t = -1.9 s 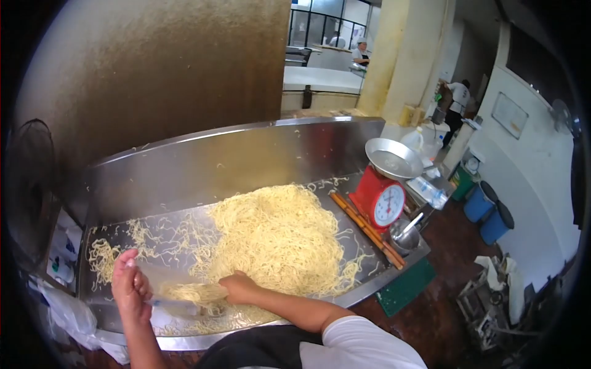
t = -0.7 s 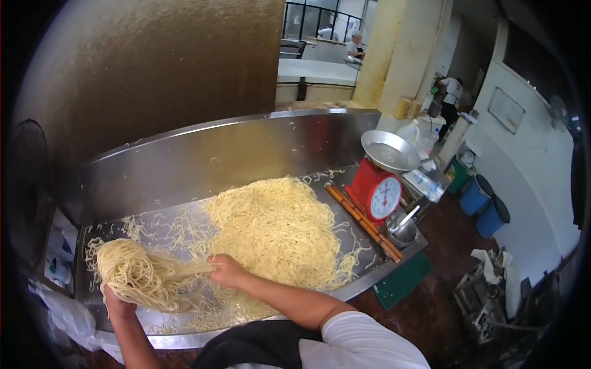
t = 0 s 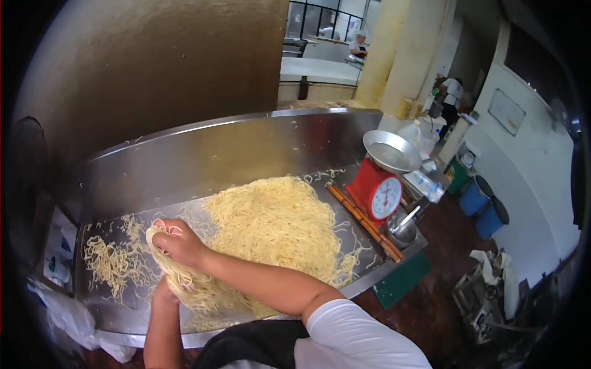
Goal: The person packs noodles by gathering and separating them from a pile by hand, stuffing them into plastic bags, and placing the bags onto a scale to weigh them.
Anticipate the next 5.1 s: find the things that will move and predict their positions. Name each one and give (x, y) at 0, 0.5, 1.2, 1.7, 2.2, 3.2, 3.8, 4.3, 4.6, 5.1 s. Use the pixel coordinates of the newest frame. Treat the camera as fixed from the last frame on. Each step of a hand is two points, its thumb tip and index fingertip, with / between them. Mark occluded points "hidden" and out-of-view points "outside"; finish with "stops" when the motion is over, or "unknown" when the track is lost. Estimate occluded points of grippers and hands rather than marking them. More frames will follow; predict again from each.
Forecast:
clear plastic bag: (196, 318) (193, 317) (199, 316) (197, 315) (207, 304) (191, 310) (176, 310) (204, 315) (199, 307) (193, 307)
large bunch of yellow noodles: (183, 275) (174, 270) (186, 285) (198, 284) (211, 312) (196, 320) (192, 307) (207, 317) (202, 312) (200, 311)
left hand: (187, 274)/(191, 261) (144, 256)/(157, 247) (182, 285)/(182, 281) (199, 298)/(193, 283) (187, 268)/(192, 262) (168, 279)/(172, 276) (127, 280)/(129, 276) (192, 289)/(194, 298) (182, 297)/(181, 303) (166, 300)/(165, 297)
right hand: (156, 239)/(158, 245) (226, 291)/(221, 277) (251, 272)/(246, 261) (208, 291)/(198, 268) (198, 305)/(196, 303) (189, 309)/(187, 307) (209, 311)/(209, 303) (196, 297)/(203, 293) (198, 270)/(211, 283) (205, 282)/(208, 279)

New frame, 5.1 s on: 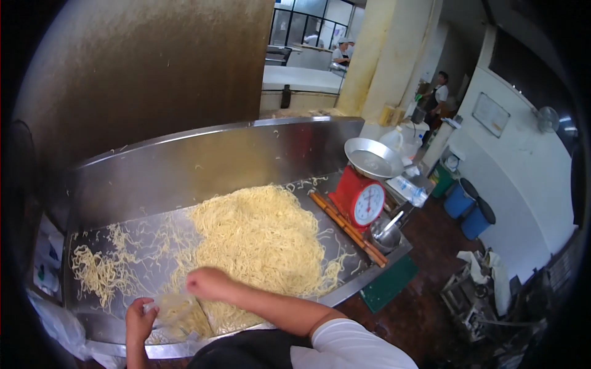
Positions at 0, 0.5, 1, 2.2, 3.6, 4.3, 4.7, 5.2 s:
clear plastic bag: (180, 316) (176, 327) (172, 329) (357, 273) (390, 149) stops
large bunch of yellow noodles: (187, 320) (188, 331) (180, 333) (348, 290) (385, 159) stops
left hand: (153, 310)/(152, 307) (146, 303)/(152, 299) (141, 292)/(148, 290) (348, 232)/(348, 236) (404, 130)/(390, 122) (295, 268)/(284, 262) (277, 270)/(260, 266) (280, 269)/(260, 265)
right hand: (191, 291)/(193, 288) (163, 323)/(166, 317) (162, 313)/(155, 305) (426, 253)/(425, 250) (433, 221)/(427, 221) (419, 226)/(412, 226) (415, 227)/(409, 227) (414, 225)/(407, 225)

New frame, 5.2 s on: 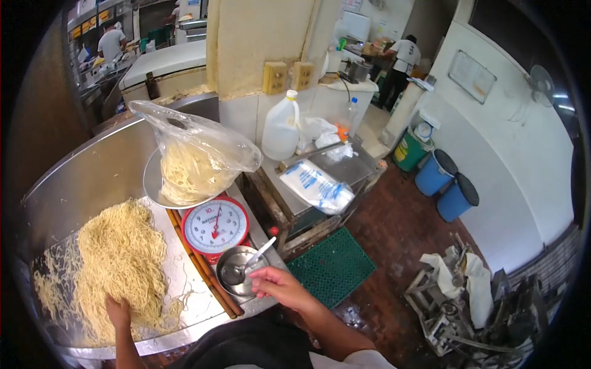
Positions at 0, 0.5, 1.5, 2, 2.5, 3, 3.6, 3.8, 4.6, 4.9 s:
small bunch of yellow noodles: hidden hidden (118, 293) (88, 285) (71, 274) (83, 286) (127, 293) (126, 292) (109, 293) (103, 293)
left hand: (121, 300)/(107, 295) (121, 300)/(107, 294) (95, 282)/(99, 291) (60, 252)/(64, 269) unknown
right hand: (256, 283)/(250, 278) (254, 283)/(248, 278) (246, 282)/(240, 276) (125, 284)/(116, 256) (138, 300)/(141, 294) (159, 296)/(161, 289) (137, 301)/(131, 278) (147, 303)/(148, 295) (145, 307)/(151, 303) (160, 303)/(163, 298)

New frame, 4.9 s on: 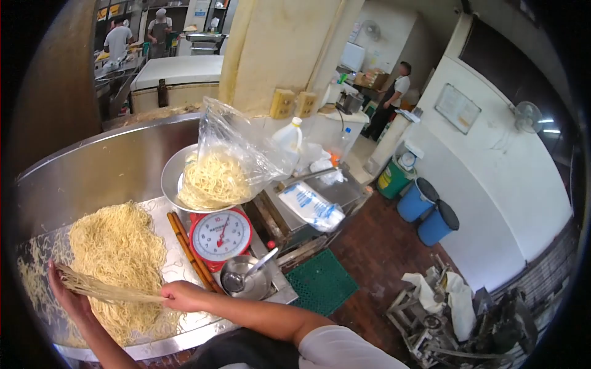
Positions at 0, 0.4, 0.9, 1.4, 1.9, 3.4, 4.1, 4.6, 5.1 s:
small bunch of yellow noodles: (106, 291) (104, 289) (110, 288) (111, 287) (113, 286) (113, 279) (115, 282) stops
left hand: (50, 267)/(52, 258) (60, 267)/(64, 260) (69, 263)/(73, 259) (70, 261)/(73, 256) (74, 261)/(78, 258) (76, 253)/(81, 256) (78, 258)/(82, 256) (80, 260)/(84, 257) (80, 262)/(84, 262)
right hand: (167, 304)/(169, 300) (203, 284)/(192, 267) (371, 173)/(383, 156) (389, 166)/(398, 152) (388, 168)/(398, 152) (401, 144)/(426, 129) (400, 153)/(414, 143) (375, 181)/(382, 163) (374, 188)/(380, 169)

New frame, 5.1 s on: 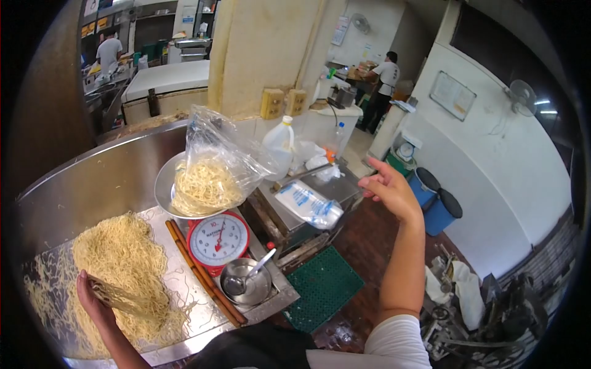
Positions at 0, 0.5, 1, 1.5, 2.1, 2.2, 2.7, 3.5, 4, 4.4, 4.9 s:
small bunch of yellow noodles: (118, 296) (119, 295) (120, 298) (120, 297) (122, 298) (132, 299) (135, 301) (138, 276) (141, 273) (142, 250) (131, 296)
left hand: (82, 275)/(86, 274) (82, 271)/(87, 278) (83, 273)/(89, 283) (84, 274)/(89, 281) (87, 273)/(93, 281) (98, 273)/(103, 282) (115, 294)/(115, 297) (127, 287)/(143, 280) (115, 293)/(116, 308) (106, 307)/(107, 317) (111, 306)/(112, 283)
right hand: (365, 183)/(371, 162) (378, 174)/(394, 146) (384, 149)/(404, 130) (377, 163)/(393, 149) (344, 207)/(340, 174) (306, 235)/(292, 201) (166, 307)/(164, 301) (133, 272)/(129, 269) (130, 258)/(134, 265) (124, 239)/(130, 245) (124, 306)/(130, 293)

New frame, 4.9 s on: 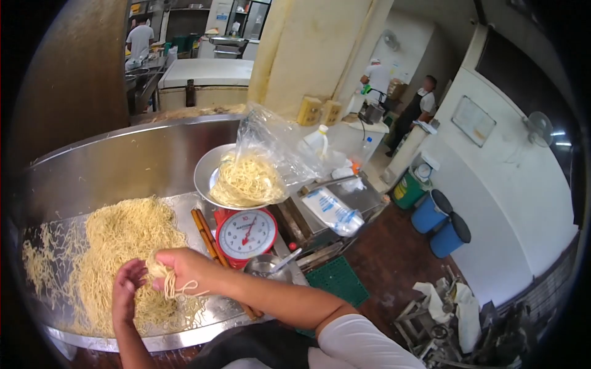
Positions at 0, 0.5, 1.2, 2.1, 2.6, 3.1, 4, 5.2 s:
small bunch of yellow noodles: (166, 277) (179, 274) (333, 192) (254, 166) hidden hidden hidden hidden
left hand: (134, 286)/(136, 262) (170, 274)/(168, 270) (284, 151)/(275, 131) (230, 162)/(225, 144) (126, 275)/(113, 259) (130, 291)/(122, 291) (138, 308)/(139, 314) (147, 304)/(155, 313)
right hand: (156, 286)/(164, 274) (175, 279)/(169, 258) (339, 177)/(317, 168) (260, 131)/(254, 123) (352, 275)/(348, 280) (323, 293)/(323, 288) (367, 301)/(364, 299) (344, 251)/(341, 250)

